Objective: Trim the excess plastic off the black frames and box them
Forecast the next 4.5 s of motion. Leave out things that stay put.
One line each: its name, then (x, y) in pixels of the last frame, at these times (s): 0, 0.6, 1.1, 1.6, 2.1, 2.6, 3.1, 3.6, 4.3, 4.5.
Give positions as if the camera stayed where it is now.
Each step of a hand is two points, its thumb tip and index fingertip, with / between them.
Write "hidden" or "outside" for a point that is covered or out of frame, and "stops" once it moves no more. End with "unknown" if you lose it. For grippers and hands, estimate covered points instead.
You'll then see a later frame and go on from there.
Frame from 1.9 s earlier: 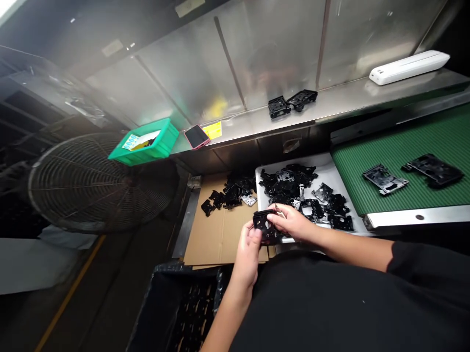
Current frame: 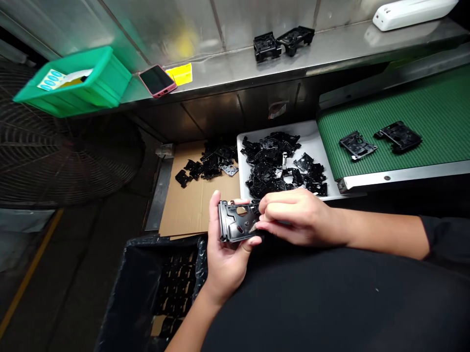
black plastic frame: (240, 220) (217, 209) (176, 224) (146, 233) (129, 246) (146, 255) (140, 262) (132, 264) (132, 249) (129, 246)
small metal trimming blade: hidden (263, 196) (214, 204) (176, 200) (173, 235) (178, 243) (171, 247) (165, 249) (169, 235) (171, 233)
left hand: (258, 236)/(216, 194) (213, 227)/(188, 189) (192, 255)/(157, 199) (163, 263)/(128, 211) (131, 269)/(133, 226) (138, 263)/(162, 244) (128, 271)/(158, 248) (121, 276)/(150, 246) (134, 273)/(139, 230) (142, 275)/(130, 227)
right hand: (260, 230)/(274, 231) (239, 228)/(234, 204) (184, 231)/(189, 216) (153, 224)/(145, 201) (145, 263)/(143, 245) (150, 266)/(160, 253) (144, 270)/(155, 258) (137, 274)/(146, 261) (144, 265)/(143, 249) (147, 261)/(144, 246)

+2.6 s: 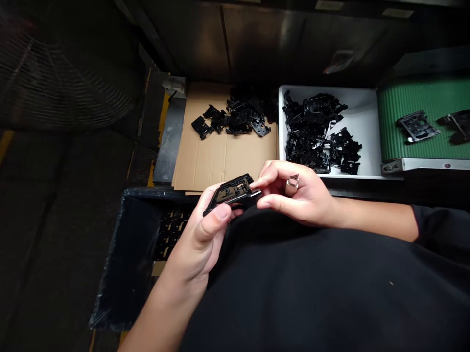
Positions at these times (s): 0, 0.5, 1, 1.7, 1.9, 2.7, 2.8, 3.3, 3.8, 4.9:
black plastic frame: (234, 195) (221, 203) (216, 202) (224, 183) (223, 178) (226, 180) (225, 182) (230, 196) (230, 198) (227, 195)
small metal trimming blade: (292, 184) (276, 188) (276, 189) (295, 170) (299, 167) (310, 174) (309, 176) (310, 185) (319, 186) (323, 176)
left hand: (230, 202)/(235, 187) (216, 210)/(226, 192) (211, 214)/(219, 188) (239, 212)/(209, 164) (250, 216)/(205, 157) (255, 226)/(159, 129) (259, 233)/(170, 143) (256, 240)/(208, 195) (261, 247)/(183, 174) (267, 244)/(165, 163)
right hand: (254, 207)/(255, 194) (240, 211)/(244, 200) (239, 214)/(240, 201) (255, 203)/(251, 183) (260, 200)/(254, 180) (270, 200)/(260, 182) (270, 203)/(260, 184) (271, 217)/(260, 196) (272, 221)/(262, 199) (278, 216)/(273, 192)

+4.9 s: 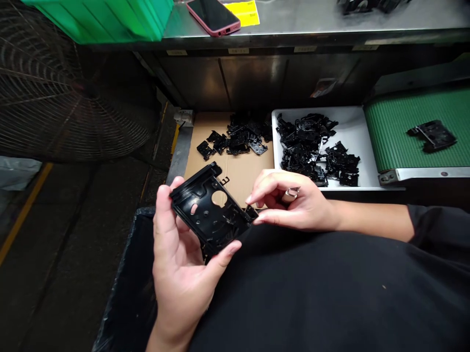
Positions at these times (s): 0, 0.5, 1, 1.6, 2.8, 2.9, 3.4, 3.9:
black plastic frame: (210, 212) (206, 215) (193, 222) (178, 236) (159, 277) (156, 281) (143, 317) (127, 336)
small metal trimming blade: (291, 194) (288, 196) (277, 203) (261, 215) (237, 246) (235, 251) (223, 272) (200, 290)
left hand: (247, 255)/(164, 190) (237, 243)/(159, 192) (227, 250)/(142, 201) (215, 259)/(123, 216) (202, 293)/(100, 268) (201, 296)/(98, 272) (194, 320)/(76, 310) (179, 334)/(56, 343)
right hand: (255, 230)/(249, 209) (251, 232)/(245, 211) (239, 240)/(234, 221) (224, 253)/(218, 233) (204, 295)/(197, 268) (202, 299)/(194, 272) (192, 327)/(182, 300) (173, 340)/(161, 321)

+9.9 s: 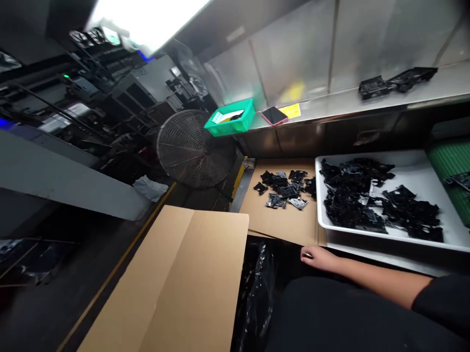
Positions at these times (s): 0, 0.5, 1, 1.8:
right hand: (299, 261)/(299, 256) (295, 230)/(298, 227) (292, 220)/(296, 217) (259, 218)/(261, 214)

